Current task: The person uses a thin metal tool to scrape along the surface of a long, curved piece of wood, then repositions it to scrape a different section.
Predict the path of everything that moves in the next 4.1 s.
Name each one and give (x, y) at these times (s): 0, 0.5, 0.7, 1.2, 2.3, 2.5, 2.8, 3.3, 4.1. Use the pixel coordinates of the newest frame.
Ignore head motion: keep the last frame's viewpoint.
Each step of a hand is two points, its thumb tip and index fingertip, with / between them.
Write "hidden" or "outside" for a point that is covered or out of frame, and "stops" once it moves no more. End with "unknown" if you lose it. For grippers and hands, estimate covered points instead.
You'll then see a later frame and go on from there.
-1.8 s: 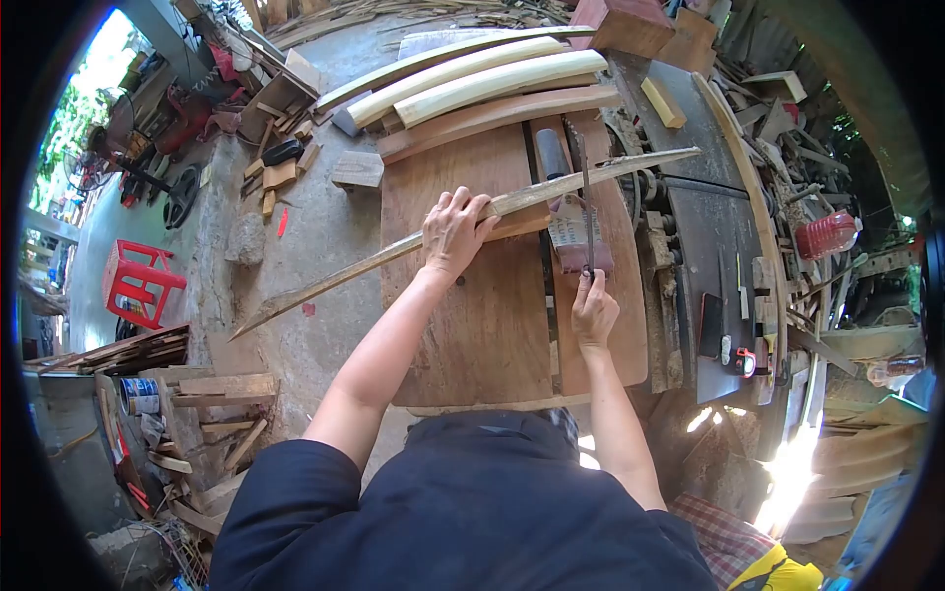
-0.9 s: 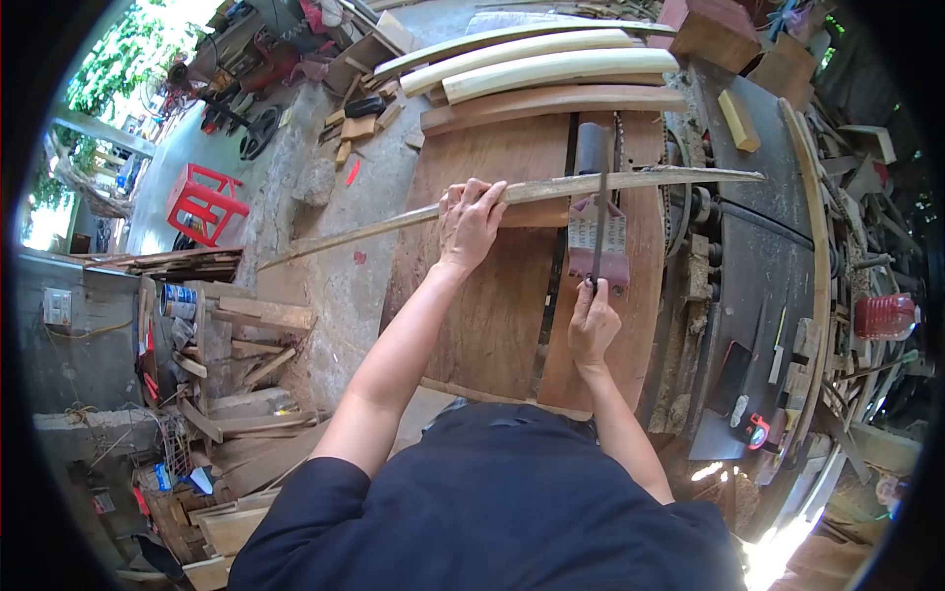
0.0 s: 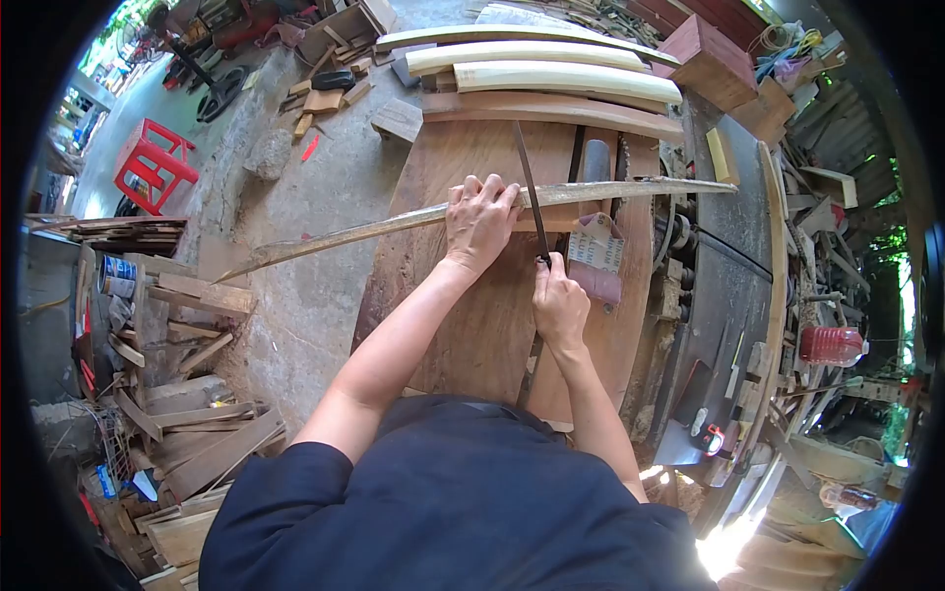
long curved wooden stave: (523, 199) (522, 197) (511, 192) (488, 188) (499, 184) (500, 184) (506, 184) (506, 180) (513, 185)
thin dark metal file: (530, 189) (538, 188) (531, 187) (524, 180) (500, 180) (499, 179) (499, 180) (500, 179) (491, 155)
left hand: (516, 211)/(516, 189) (518, 229)/(514, 181) (497, 219)/(497, 183) (479, 199)/(473, 180) (487, 174)/(476, 185) stops
right hand: (543, 264)/(547, 263) (548, 261)/(549, 263) (546, 259)/(548, 261) (538, 253)/(537, 259) (524, 248)/(531, 251) (523, 251)/(531, 255) (523, 253)/(530, 258) (523, 249)/(530, 254) (514, 221)/(521, 226)

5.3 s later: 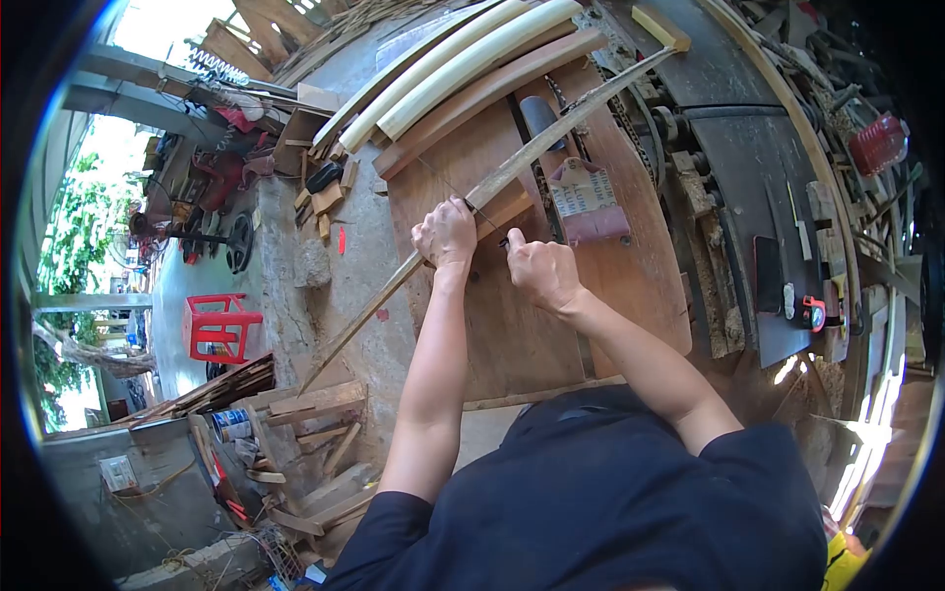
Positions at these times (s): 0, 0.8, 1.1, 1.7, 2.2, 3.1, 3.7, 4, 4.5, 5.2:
thin dark metal file: (481, 216) (462, 195) (481, 212) (449, 188) (460, 193) (475, 205) (439, 176) (451, 184) (449, 181) (445, 178)
right hand: (517, 249)/(522, 247) (517, 243)/(519, 241) (529, 251)/(534, 250) (505, 228)/(508, 226) (516, 236)/(520, 235) (522, 239)/(527, 240) (501, 220)/(506, 220) stops

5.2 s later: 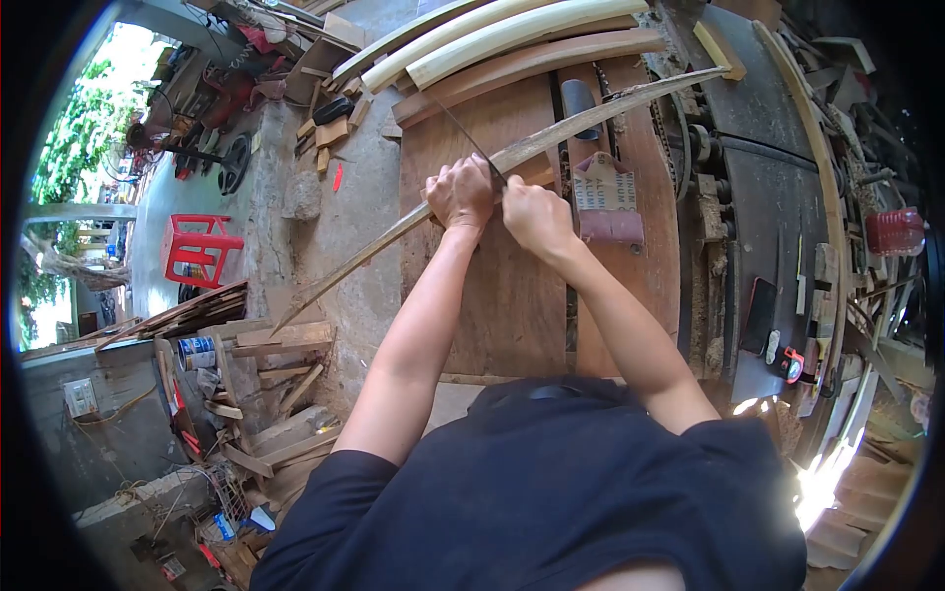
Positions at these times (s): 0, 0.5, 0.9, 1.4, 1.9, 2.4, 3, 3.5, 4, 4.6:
thin dark metal file: (471, 142) (466, 136) (477, 147) (487, 160) (490, 163) (475, 147) (482, 153) (489, 162) (486, 160) (467, 137)
right hand: (518, 198)/(523, 199) (518, 195)/(525, 201) (524, 200)/(529, 204) (529, 213)/(537, 218) (529, 218)/(540, 225) (515, 194)/(526, 199) (521, 204)/(534, 211) (528, 216)/(538, 220) (522, 207)/(533, 211) (509, 187)/(521, 191)

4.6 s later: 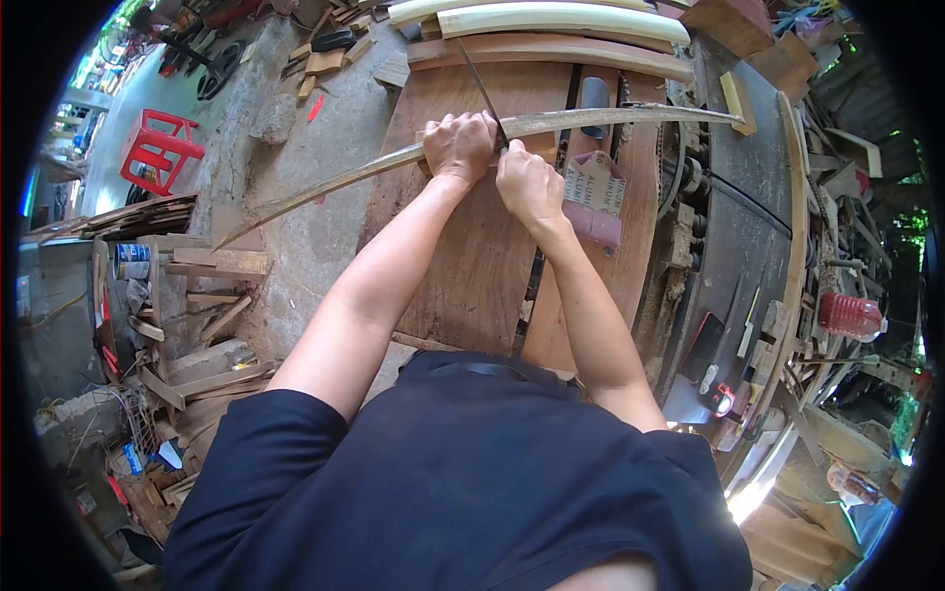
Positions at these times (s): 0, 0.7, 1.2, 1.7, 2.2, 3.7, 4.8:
thin dark metal file: (483, 95) (495, 119) (499, 119) (490, 97) (499, 112) (496, 100) (507, 125)
right hand: (508, 156)/(517, 164) (516, 177)/(525, 185) (524, 179)/(533, 188) (518, 161)/(523, 165) (525, 176)/(528, 180) (525, 171)/(526, 173) (533, 192)/(535, 195)

